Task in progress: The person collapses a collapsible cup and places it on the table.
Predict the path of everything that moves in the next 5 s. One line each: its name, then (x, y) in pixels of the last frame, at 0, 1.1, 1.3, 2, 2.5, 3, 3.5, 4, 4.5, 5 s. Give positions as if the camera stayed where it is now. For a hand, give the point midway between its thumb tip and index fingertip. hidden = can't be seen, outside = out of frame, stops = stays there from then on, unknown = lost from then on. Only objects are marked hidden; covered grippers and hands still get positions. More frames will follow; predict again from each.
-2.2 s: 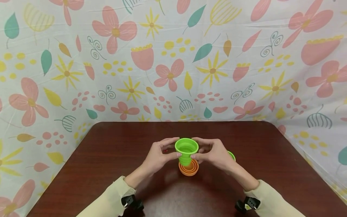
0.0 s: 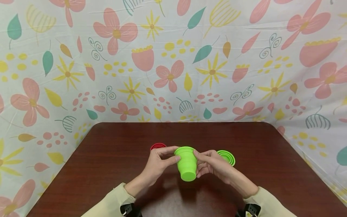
lime green collapsible cup: (187, 163) (185, 164) (185, 163) (183, 160) (185, 159) (186, 158) (185, 158) (183, 158) (183, 157) (185, 155)
right hand: (199, 159) (195, 154) (195, 154) (196, 154) (195, 154) (196, 153) (196, 153) (195, 153) (195, 153) (197, 151)

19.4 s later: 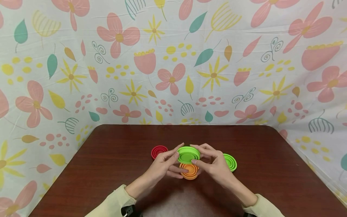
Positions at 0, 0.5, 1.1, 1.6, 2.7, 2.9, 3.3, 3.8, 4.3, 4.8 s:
lime green collapsible cup: (188, 155) (187, 157) (187, 156) (187, 157) (186, 153) (188, 151) (188, 146) (188, 144) (188, 146) (188, 147)
left hand: (188, 149) (188, 151) (187, 152) (189, 155) (188, 151) (186, 149) (185, 145) stops
right hand: (196, 154) (196, 156) (195, 154) (194, 155) (192, 153) (193, 150) (194, 145) (194, 143) (194, 145) (194, 146)

